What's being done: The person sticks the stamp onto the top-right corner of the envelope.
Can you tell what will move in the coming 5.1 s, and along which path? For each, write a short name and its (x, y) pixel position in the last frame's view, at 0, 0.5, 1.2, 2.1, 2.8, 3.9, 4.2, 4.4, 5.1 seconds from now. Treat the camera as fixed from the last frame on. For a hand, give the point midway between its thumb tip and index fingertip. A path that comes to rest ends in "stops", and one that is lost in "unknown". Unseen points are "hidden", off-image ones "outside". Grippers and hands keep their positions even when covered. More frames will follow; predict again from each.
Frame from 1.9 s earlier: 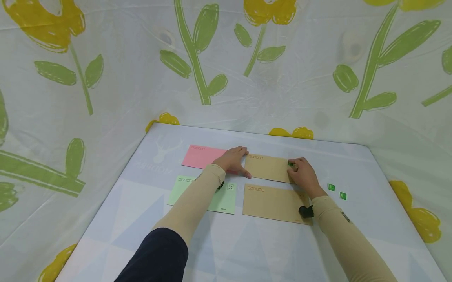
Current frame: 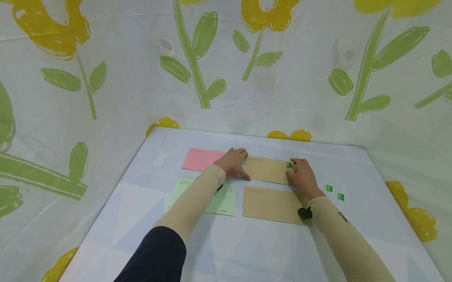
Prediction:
left hand: (248, 167) (249, 166) (247, 167) (239, 166) (231, 167) (214, 172) unknown
right hand: (290, 166) (291, 166) (299, 167) (314, 174) (321, 179) (330, 186) (332, 188) (332, 189) (330, 191)

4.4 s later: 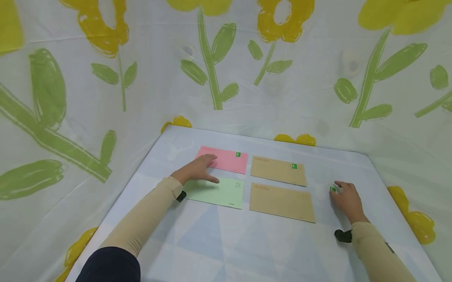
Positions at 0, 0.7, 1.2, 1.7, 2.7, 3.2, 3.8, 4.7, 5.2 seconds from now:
green postage stamp: (333, 190) (333, 189) (333, 189) (333, 189) (331, 185) (327, 183) (307, 177) (287, 174) (276, 174)
left hand: (216, 170) (207, 173) (201, 177) (194, 181) (190, 185) stops
right hand: (335, 189) (333, 191) (333, 192) (332, 191) (332, 186) (327, 182) (308, 176) (286, 174) (275, 173)

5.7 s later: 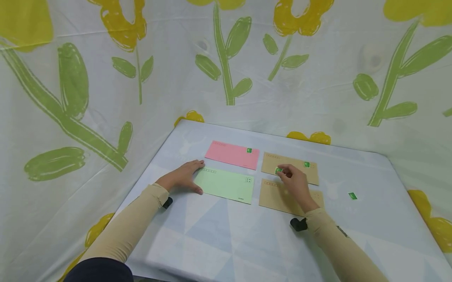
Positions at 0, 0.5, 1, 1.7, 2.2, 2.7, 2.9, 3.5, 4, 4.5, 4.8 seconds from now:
green postage stamp: (279, 171) (272, 171) (263, 171) (252, 173) (246, 175) (243, 176) stops
right hand: (277, 171) (271, 170) (262, 171) (250, 173) (244, 175) (241, 177) stops

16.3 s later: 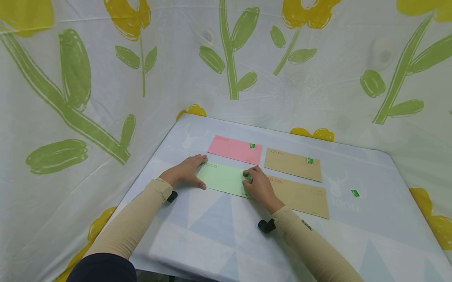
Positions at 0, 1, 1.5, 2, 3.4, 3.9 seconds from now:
left hand: (205, 174) (206, 173) (217, 173) (232, 172) (259, 178) (267, 182)
right hand: (242, 178) (244, 176) (249, 176) (256, 174) (289, 170) (308, 170)

